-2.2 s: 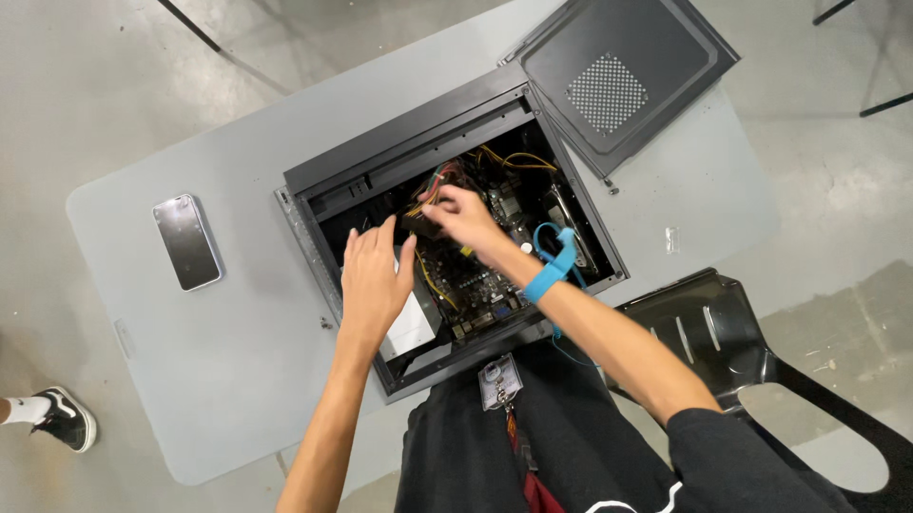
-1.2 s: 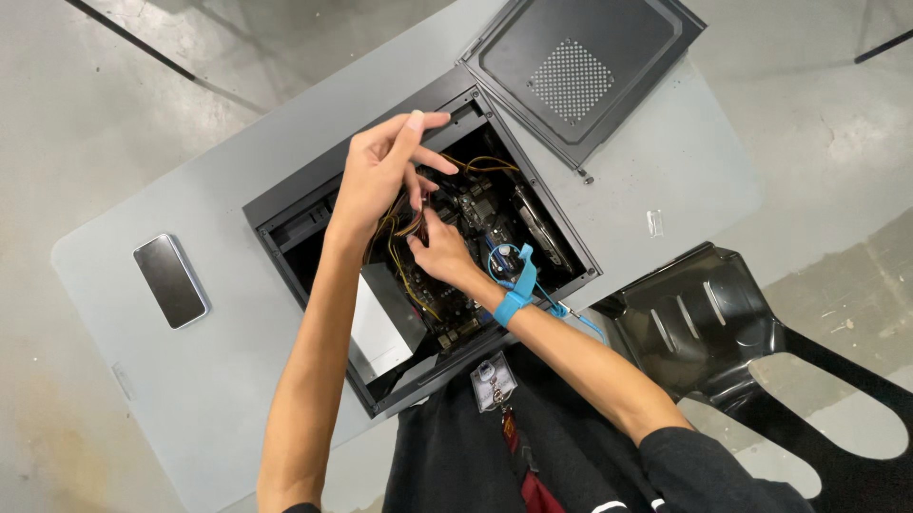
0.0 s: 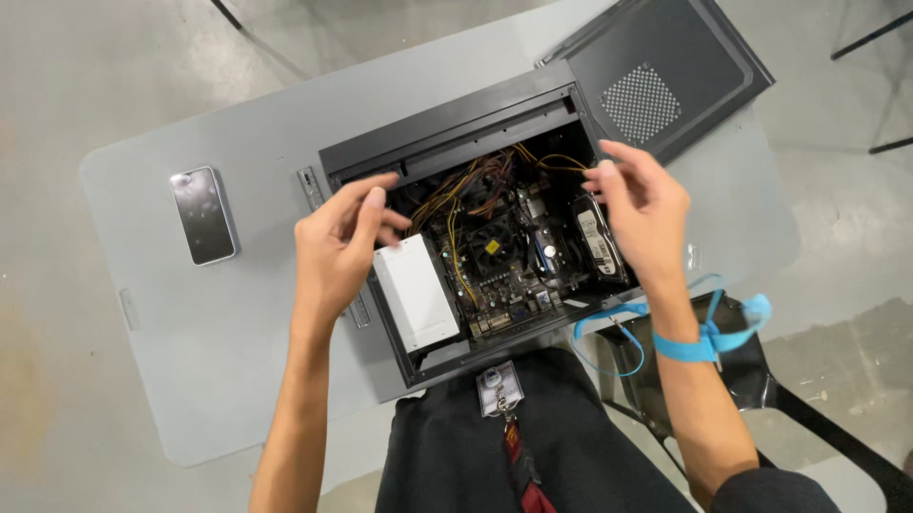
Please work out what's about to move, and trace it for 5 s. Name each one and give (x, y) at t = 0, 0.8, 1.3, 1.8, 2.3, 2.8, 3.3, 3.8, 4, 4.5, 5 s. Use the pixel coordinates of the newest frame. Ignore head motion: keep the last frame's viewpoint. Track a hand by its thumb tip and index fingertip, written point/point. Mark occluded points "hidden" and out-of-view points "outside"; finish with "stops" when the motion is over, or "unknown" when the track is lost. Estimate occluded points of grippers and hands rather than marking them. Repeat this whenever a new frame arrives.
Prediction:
bundle of multicolored power cables: (468, 182) (468, 179) (462, 186) (460, 187) (460, 187) (456, 187) (458, 187) (454, 186) (450, 187) (428, 179) (462, 181)
left hand: (378, 195)/(399, 179) (311, 222)/(385, 198) (363, 323)/(373, 301) (450, 330)/(435, 295) stops
right hand: (608, 167)/(601, 145) (473, 319)/(484, 297) (473, 315)/(475, 309) (475, 313)/(477, 309) (481, 312)/(485, 311) (481, 316)/(481, 304) (478, 312)/(476, 307) (481, 313)/(472, 304) (476, 302)/(475, 293) (470, 234)/(461, 222) (519, 180)/(519, 172)

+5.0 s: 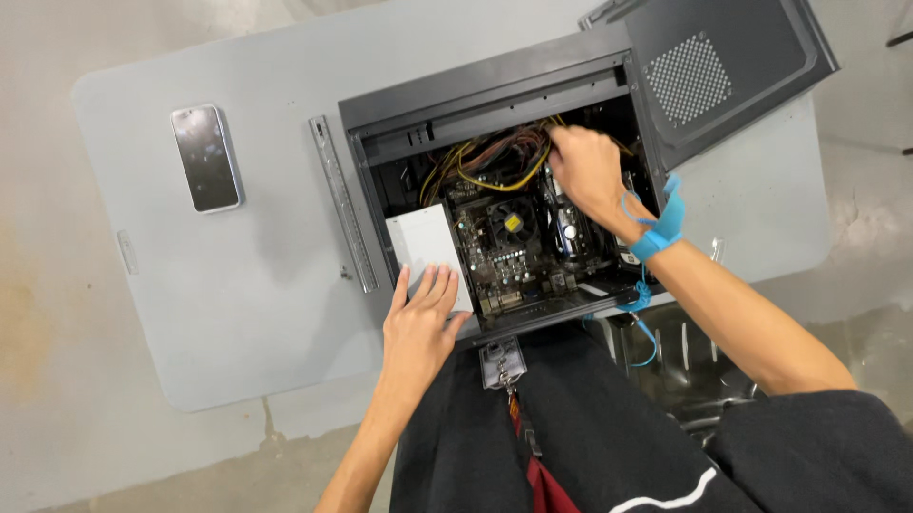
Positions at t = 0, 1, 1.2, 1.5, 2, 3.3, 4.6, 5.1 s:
silver power supply unit: (428, 261) (433, 262) (435, 259) (439, 256) (465, 239) (866, 162) hidden outside
bundle of multicolored power cables: (499, 154) (526, 167) (526, 167) (526, 167) (526, 167) hidden (692, 63) outside
left hand: (469, 313)/(457, 275) (454, 250)/(415, 204) (455, 242)/(417, 203) (459, 236)/(424, 199) (487, 219)/(454, 181) unknown
right hand: (554, 155)/(554, 146) (450, 331)/(453, 225) (454, 324)/(456, 225) (462, 319)/(461, 222) (486, 313)/(490, 207) outside unknown

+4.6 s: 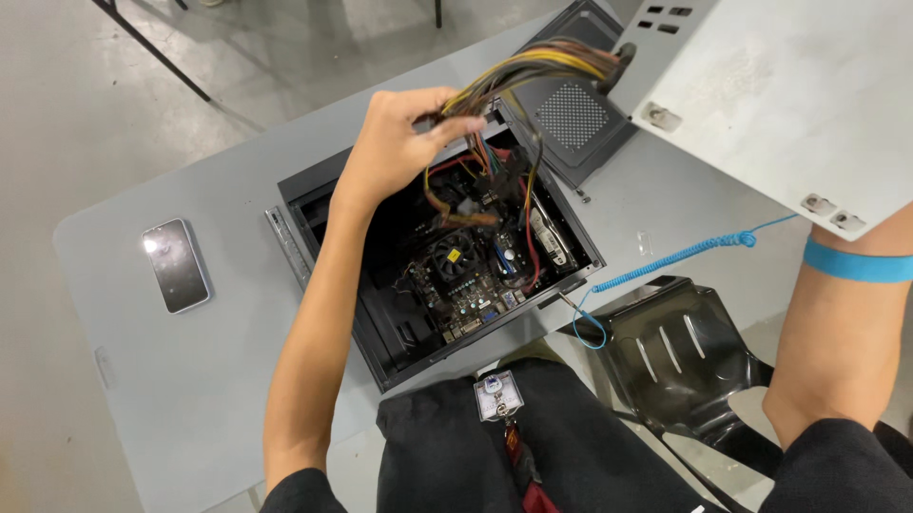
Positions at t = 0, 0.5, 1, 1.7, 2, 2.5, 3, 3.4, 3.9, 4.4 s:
silver power supply unit: hidden (869, 33) (735, 35) (613, 36) (601, 53) (575, 75) (577, 83) (581, 99) (584, 97) (579, 86)
bundle of multicolored power cables: (492, 93) outside outside (508, 58) (531, 39) (533, 23) (525, 51) (525, 63) (530, 42) (531, 27)
left hand: (482, 124)/(480, 126) (579, 0)/outside outside (499, 113)/(480, 76) (470, 79)/(459, 91) (485, 0)/(472, 14) (446, 67)/(450, 66) (447, 99)/(440, 96) (439, 78)/(419, 63) (294, 182)/(306, 131)

